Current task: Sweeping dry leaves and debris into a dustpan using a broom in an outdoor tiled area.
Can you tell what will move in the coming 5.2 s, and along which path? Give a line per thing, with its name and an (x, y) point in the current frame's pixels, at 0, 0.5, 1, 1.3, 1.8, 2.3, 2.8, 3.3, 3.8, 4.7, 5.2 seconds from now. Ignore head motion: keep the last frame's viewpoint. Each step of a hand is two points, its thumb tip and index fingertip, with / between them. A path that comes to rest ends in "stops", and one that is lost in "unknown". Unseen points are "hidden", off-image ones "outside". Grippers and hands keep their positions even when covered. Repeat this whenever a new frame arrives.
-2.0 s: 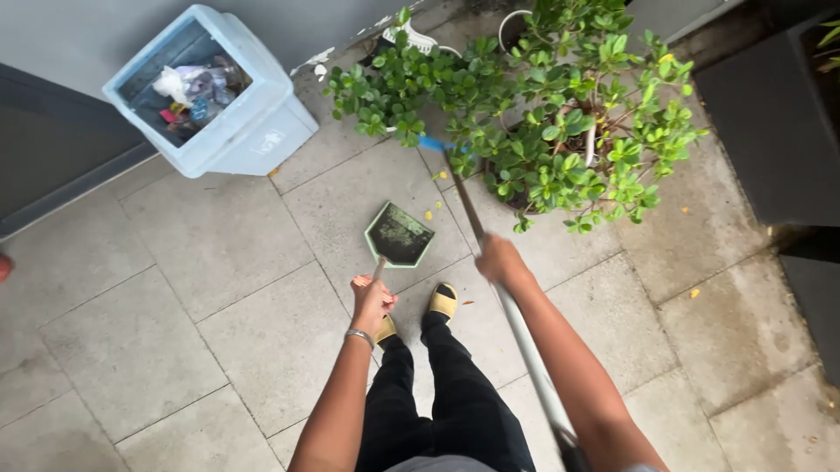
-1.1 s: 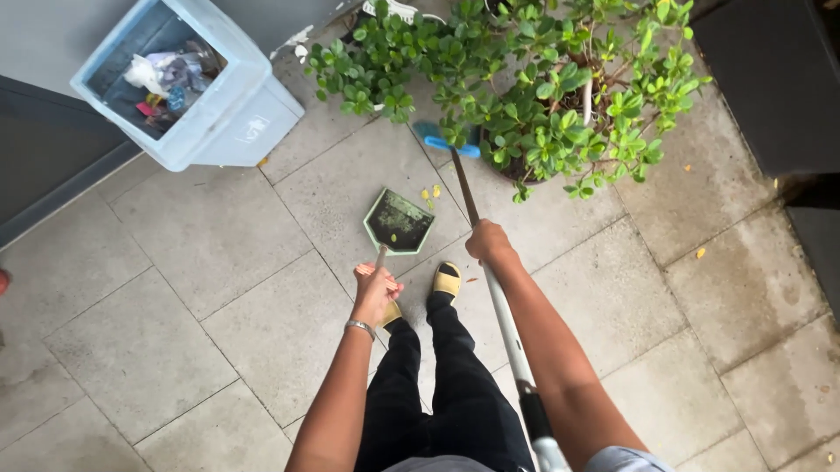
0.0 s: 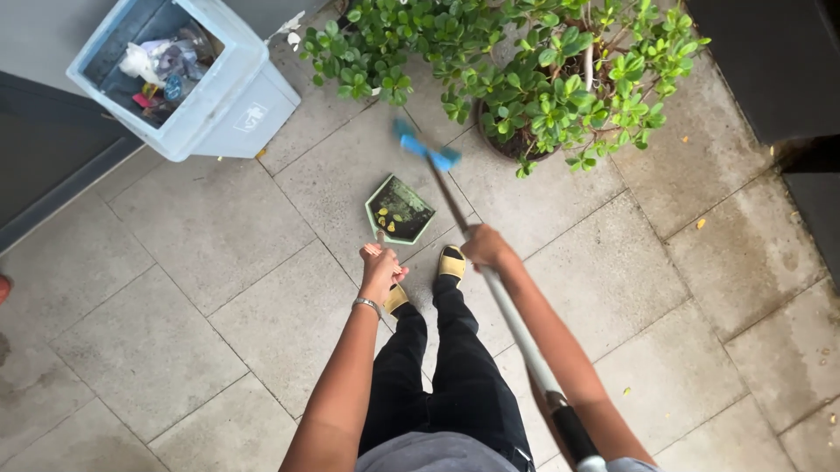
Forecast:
long-handled broom with blue head: (463, 224) (348, 222) (263, 191) (216, 244) (159, 267) (156, 366) (237, 337) (215, 420) (287, 352) (446, 286) (468, 282)
green long-handled dustpan: (399, 211) (330, 228) (217, 244) (189, 248) (203, 286) (193, 360) (229, 340) (233, 383) (267, 370) (418, 269) (451, 267)
small bunch of yellow dry leaves: (387, 219) (327, 243) (209, 259) (181, 261) (199, 301) (188, 371) (224, 358) (225, 398) (261, 390) (413, 271) (450, 268)
left hand: (391, 253)/(378, 248) (316, 280)/(311, 281) (230, 277)/(225, 284) (198, 281)/(196, 287) (212, 355)/(213, 356) (210, 391)/(208, 398) (234, 398)/(229, 401) (241, 417)/(239, 422) (282, 408)/(271, 406) (415, 293)/(412, 288) (441, 276)/(438, 275)
right hand: (466, 252)/(465, 237) (363, 241)/(365, 232) (272, 217)/(280, 207) (233, 264)/(242, 251) (177, 286)/(188, 269) (168, 373)/(189, 358) (253, 358)/(259, 338) (231, 433)/(243, 410) (305, 375)/(305, 352) (449, 298)/(453, 286) (462, 295)/(469, 286)

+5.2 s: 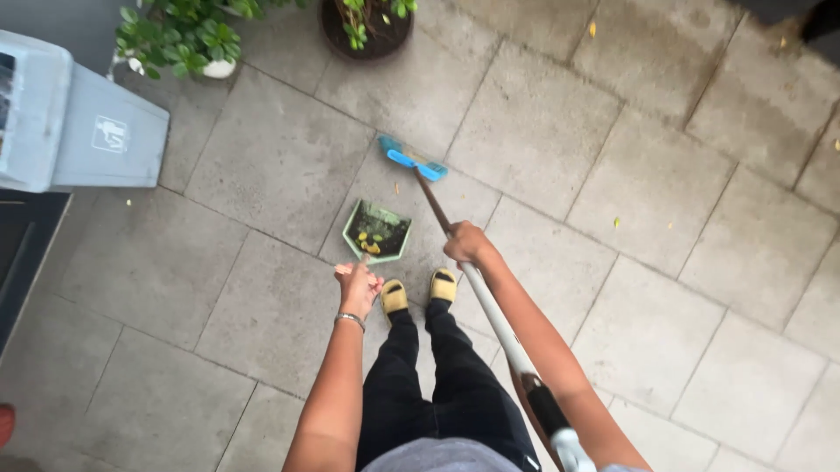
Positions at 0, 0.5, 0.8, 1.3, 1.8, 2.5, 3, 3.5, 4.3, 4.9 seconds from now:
long-handled broom with blue head: (445, 224) (424, 238) (437, 253) (555, 153) (635, 48) outside outside outside outside outside
green long-handled dustpan: (377, 232) (378, 225) (386, 227) (490, 166) (586, 53) outside outside outside outside outside
small bunch of yellow dry leaves: (370, 243) (369, 233) (379, 232) (470, 153) (575, 62) outside outside outside outside outside
left hand: (367, 257)/(354, 265) (360, 247)/(353, 252) (384, 248)/(377, 245) (477, 165)/(466, 160) (566, 74)/(551, 73) outside/(593, 6) outside outside outside outside
right hand: (448, 252)/(443, 236) (425, 259)/(425, 249) (442, 270)/(445, 255) (550, 180)/(550, 166) (632, 71)/(630, 66) outside outside outside outside outside

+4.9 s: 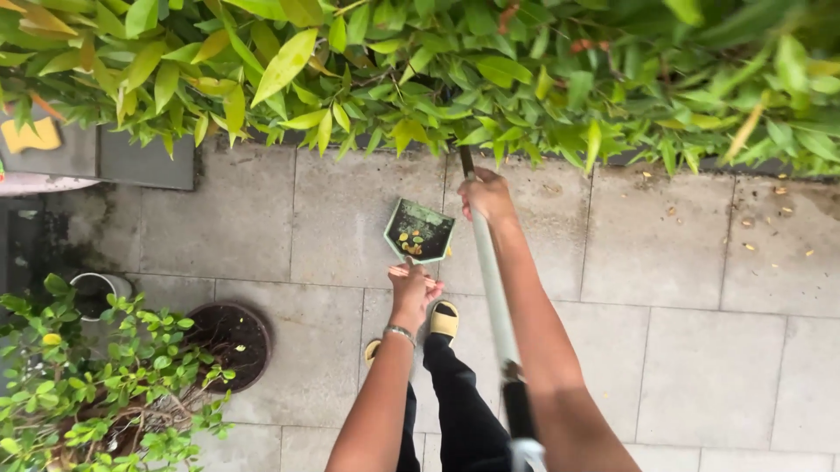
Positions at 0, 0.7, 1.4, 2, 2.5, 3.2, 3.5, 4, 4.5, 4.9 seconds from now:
long-handled broom with blue head: (469, 172) (460, 188) (462, 230) (488, 264) (474, 293) (485, 293) (501, 295) (492, 355) (490, 357) (586, 322)
green long-handled dustpan: (419, 232) (417, 232) (420, 240) (413, 258) (413, 266) (412, 268) (415, 294) (413, 306) (424, 316) (498, 293)
small bunch of yellow dry leaves: (411, 243) (410, 242) (411, 252) (405, 267) (406, 273) (402, 279) (403, 303) (400, 314) (411, 321) (483, 299)
left hand: (422, 268)/(411, 267) (426, 272)/(414, 269) (418, 281)/(409, 278) (403, 290)/(395, 292) (404, 291)/(397, 297) (399, 299)/(390, 302) (397, 320)/(389, 320) (401, 335)/(392, 330) (425, 342)/(411, 329) (482, 308)/(467, 296)
right hand: (463, 191)/(471, 177) (455, 205)/(466, 189) (461, 245)/(465, 235) (487, 294)/(486, 280) (486, 321)/(480, 297) (499, 323)/(491, 296) (502, 329)/(504, 298) (496, 388)/(494, 354) (493, 384)/(493, 358) (575, 349)/(578, 330)

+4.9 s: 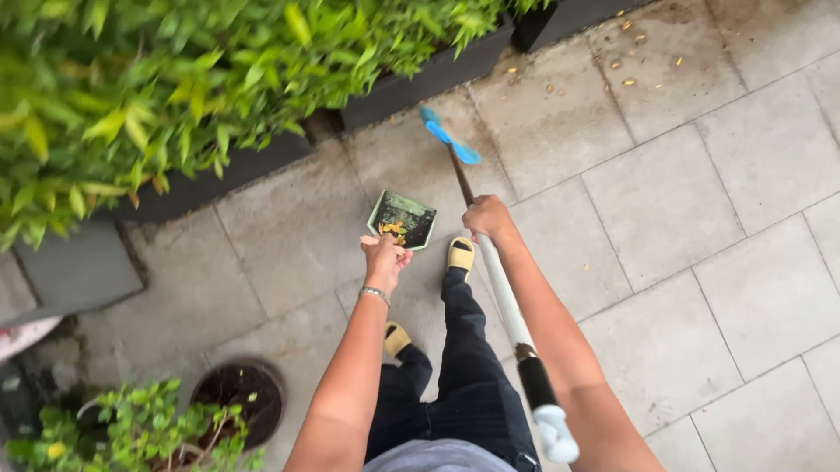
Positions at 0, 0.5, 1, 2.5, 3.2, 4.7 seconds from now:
long-handled broom with blue head: (469, 198) (467, 131) (452, 128) (414, 152) (439, 180) (338, 233)
green long-handled dustpan: (402, 220) (405, 169) (397, 168) (379, 179) (384, 190) (315, 277)
small bunch of yellow dry leaves: (392, 232) (399, 179) (393, 179) (375, 190) (378, 196) (318, 289)
left hand: (393, 239)/(380, 238) (395, 191)/(384, 199) (385, 194)/(376, 201) (382, 201)/(373, 213) (387, 209)/(382, 216) (329, 295)/(329, 305)
right hand: (469, 223)/(471, 210) (463, 151)/(467, 154) (451, 148)/(457, 145) (427, 178)/(430, 173) (454, 190)/(449, 183) (359, 240)/(351, 236)

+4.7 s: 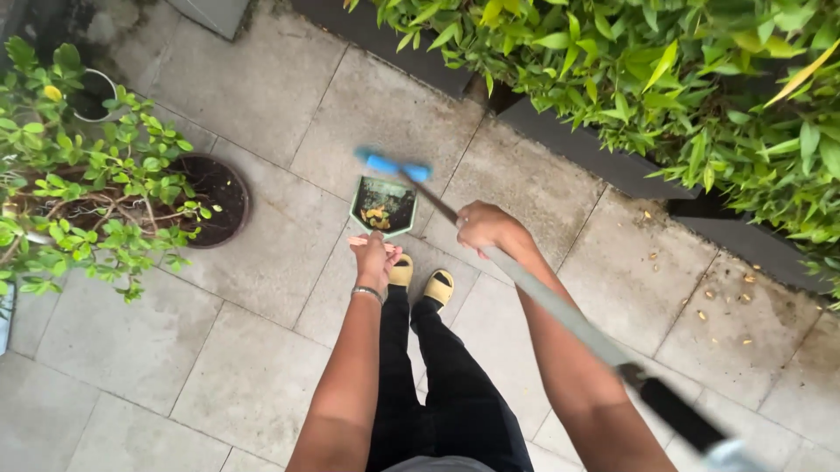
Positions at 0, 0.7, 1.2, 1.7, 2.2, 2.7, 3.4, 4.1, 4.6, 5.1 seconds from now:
long-handled broom with blue head: (454, 218) (490, 296) (443, 344) (507, 440) outside outside outside outside (713, 382) (755, 276)
green long-handled dustpan: (383, 207) (405, 240) (392, 291) (445, 336) (508, 451) (501, 470) (499, 471) (594, 415) (676, 360) (707, 316)
small bunch of yellow dry leaves: (375, 218) (394, 245) (382, 293) (430, 332) (500, 440) (496, 463) (492, 461) (590, 404) (663, 361) (696, 322)
left hand: (379, 233)/(367, 235) (369, 257)/(366, 253) (371, 308)/(364, 302) (427, 370)/(423, 348) (470, 451)/(470, 436) (473, 471)/(473, 454) (478, 466)/(470, 450) (590, 418)/(579, 404) (664, 370)/(650, 361) (687, 337)/(684, 338)
right hand: (465, 243)/(457, 227) (478, 322)/(484, 298) (440, 367)/(447, 344) (493, 465)/(506, 438) outside outside outside outside (706, 397)/(704, 384) (751, 287)/(740, 283)

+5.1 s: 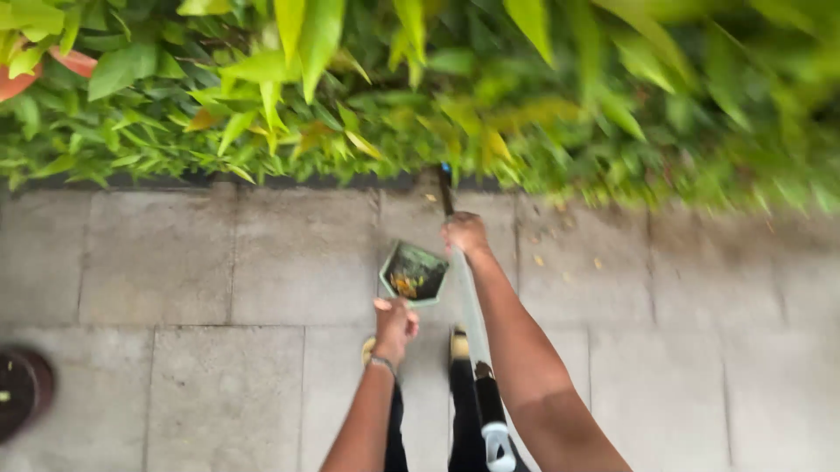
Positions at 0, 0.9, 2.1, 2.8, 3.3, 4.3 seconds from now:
long-handled broom with blue head: (449, 212) (472, 201) (486, 223) (486, 254) (482, 277) (457, 316)
green long-handled dustpan: (413, 273) (424, 258) (421, 263) (418, 270) (415, 276) (403, 308)
small bunch of yellow dry leaves: (406, 283) (418, 271) (412, 274) (411, 282) (406, 289) (397, 317)
left hand: (402, 302)/(404, 304) (437, 283)/(433, 285) (429, 294)/(423, 294) (425, 302)/(414, 303) (425, 307)/(414, 307) (417, 336)/(415, 334)
right hand: (450, 224)/(444, 225) (464, 200)/(463, 196) (480, 238)/(488, 223) (487, 272)/(485, 269) (494, 301)/(490, 282) (471, 335)/(464, 317)

